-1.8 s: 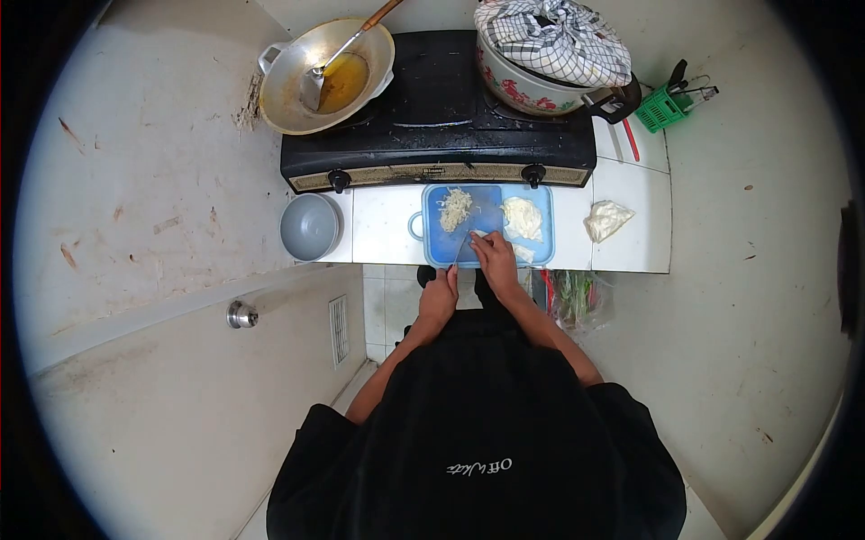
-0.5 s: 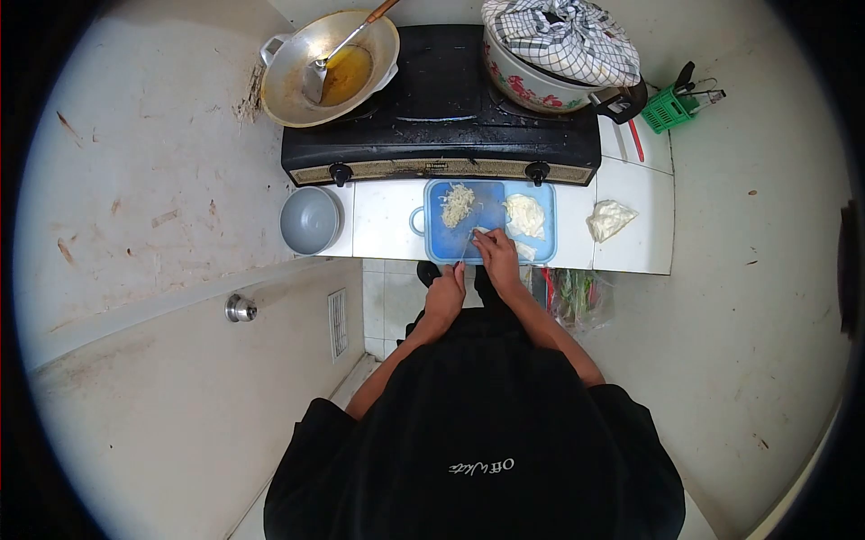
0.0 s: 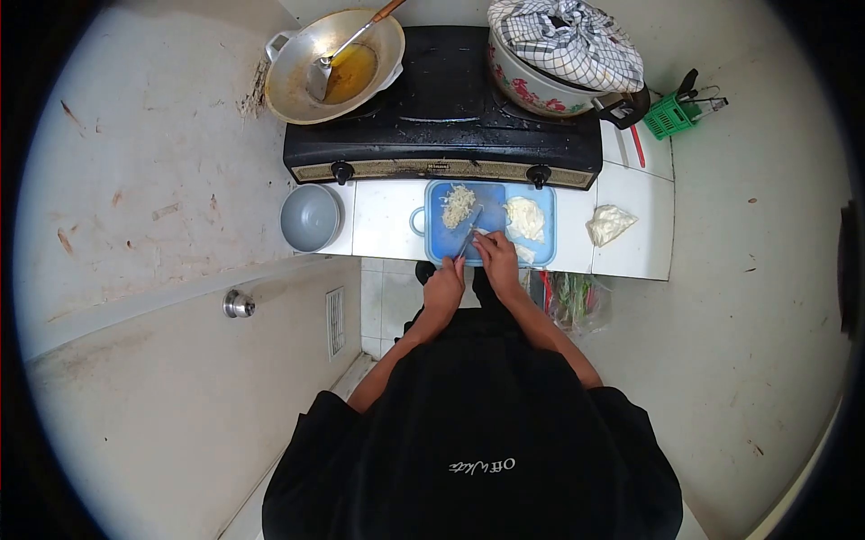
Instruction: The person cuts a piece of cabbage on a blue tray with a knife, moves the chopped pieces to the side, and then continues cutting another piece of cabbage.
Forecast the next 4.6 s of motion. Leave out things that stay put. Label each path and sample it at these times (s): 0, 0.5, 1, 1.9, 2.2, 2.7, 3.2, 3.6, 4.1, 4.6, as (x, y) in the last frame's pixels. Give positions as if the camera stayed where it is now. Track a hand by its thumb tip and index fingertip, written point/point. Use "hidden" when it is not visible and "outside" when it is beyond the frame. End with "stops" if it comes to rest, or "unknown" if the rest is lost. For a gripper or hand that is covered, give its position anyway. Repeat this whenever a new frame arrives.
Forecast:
right hand: (476, 245)/(476, 232) (475, 247)/(476, 234) (481, 247)/(478, 233) (480, 248)/(478, 235) (475, 245)/(476, 234) (486, 237)/(489, 223) (490, 242)/(482, 228) (492, 243)/(481, 228) (484, 233)/(484, 221) (491, 234)/(485, 220)

